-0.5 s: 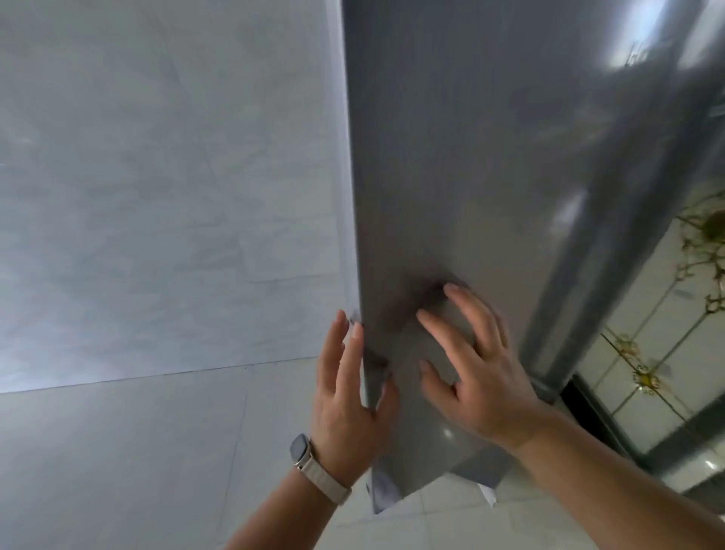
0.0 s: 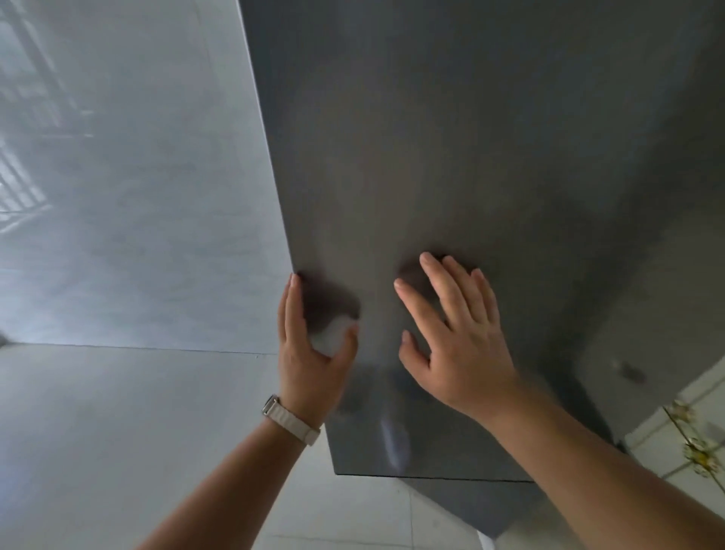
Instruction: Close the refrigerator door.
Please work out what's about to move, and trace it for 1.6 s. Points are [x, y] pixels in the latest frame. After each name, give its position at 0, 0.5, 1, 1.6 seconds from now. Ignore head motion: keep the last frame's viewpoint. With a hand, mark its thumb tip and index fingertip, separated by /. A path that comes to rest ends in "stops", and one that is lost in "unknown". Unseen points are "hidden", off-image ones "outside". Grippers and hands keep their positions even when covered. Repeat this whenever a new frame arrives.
gray refrigerator door: [487, 232] [466, 205] [468, 187] [463, 188]
left hand: [351, 324]/[293, 274] [364, 269]/[313, 226] [382, 229]/[350, 188] [379, 231]/[355, 191]
right hand: [411, 324]/[406, 275] [411, 276]/[403, 238] [420, 244]/[419, 207] [421, 242]/[420, 205]

